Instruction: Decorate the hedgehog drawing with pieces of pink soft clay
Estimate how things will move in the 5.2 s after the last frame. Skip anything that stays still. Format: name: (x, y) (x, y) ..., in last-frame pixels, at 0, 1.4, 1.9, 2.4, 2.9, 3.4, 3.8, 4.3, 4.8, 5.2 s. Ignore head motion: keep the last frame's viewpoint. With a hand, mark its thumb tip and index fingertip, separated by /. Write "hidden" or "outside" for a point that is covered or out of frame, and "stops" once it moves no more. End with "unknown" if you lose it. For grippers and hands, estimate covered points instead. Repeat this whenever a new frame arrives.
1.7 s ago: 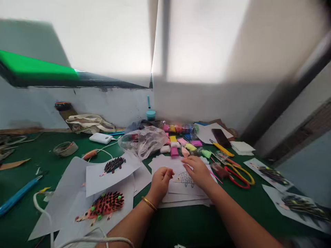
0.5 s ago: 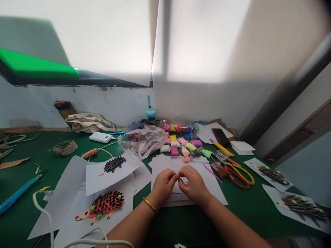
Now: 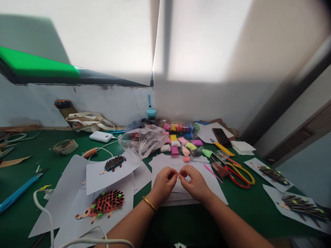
small pink clay piece: (178, 175) (173, 170) (175, 171) (173, 168) (172, 177) (172, 174) (173, 179) stops
left hand: (176, 175)/(177, 176) (173, 169)/(173, 173) (174, 170)/(172, 175) (173, 169)/(174, 172) (171, 177)/(172, 177) (169, 176)/(174, 175) (171, 179)/(173, 178) stops
right hand: (181, 175)/(181, 178) (184, 160)/(181, 158) (197, 168)/(193, 165) (197, 168)/(192, 166) stops

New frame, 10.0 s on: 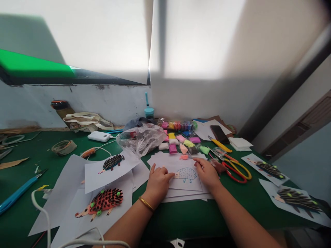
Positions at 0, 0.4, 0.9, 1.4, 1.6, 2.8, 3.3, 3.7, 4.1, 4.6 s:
left hand: (166, 178)/(175, 176) (169, 177)/(176, 176) (168, 177)/(176, 172) (168, 177)/(177, 171) (172, 179)/(179, 176) (163, 169)/(163, 158) (164, 168)/(166, 163) (161, 168)/(163, 162) (162, 165)/(162, 166) (163, 160)/(162, 162)
right hand: (198, 163)/(193, 159) (197, 164)/(192, 162) (195, 165)/(190, 163) (195, 165)/(190, 162) (195, 165)/(190, 163) (181, 158)/(180, 159) (183, 164)/(183, 169) (186, 165)/(183, 163) (187, 164)/(186, 169) (186, 165)/(183, 163)

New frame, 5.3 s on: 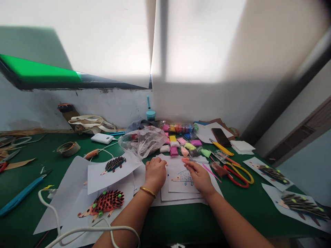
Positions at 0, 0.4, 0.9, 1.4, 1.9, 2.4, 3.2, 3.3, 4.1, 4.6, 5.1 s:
small pink clay piece: (185, 164) (183, 175) (178, 173) (179, 173) (180, 176) stops
left hand: (163, 166)/(166, 165) (185, 180)/(184, 176) (177, 173)/(176, 178) (178, 174)/(179, 177) (179, 177)/(181, 177) (179, 177)/(182, 178) (182, 178)/(181, 178) (181, 177)/(181, 178) stops
right hand: (188, 166)/(185, 164) (183, 175)/(183, 181) (192, 167)/(189, 167) (190, 171)/(185, 166) (188, 174)/(181, 172) (186, 176)/(179, 174) (183, 177)/(184, 180) (184, 177)/(183, 180) (184, 176)/(183, 176) stops

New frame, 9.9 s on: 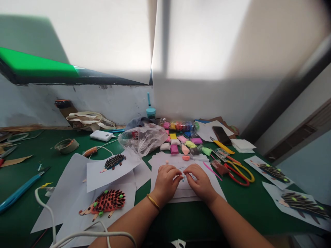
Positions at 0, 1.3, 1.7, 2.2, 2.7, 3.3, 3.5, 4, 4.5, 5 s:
left hand: (182, 176)/(181, 176) (184, 212)/(182, 193) (187, 212)/(182, 189) (183, 206)/(182, 189) (181, 204)/(182, 189) (180, 203)/(182, 188) stops
right hand: (187, 174)/(183, 175) (194, 187)/(188, 181) (199, 187)/(193, 182) (188, 192)/(182, 187) (186, 195)/(181, 187) (186, 194)/(181, 186) (187, 196)/(181, 187) (188, 196)/(183, 191) stops

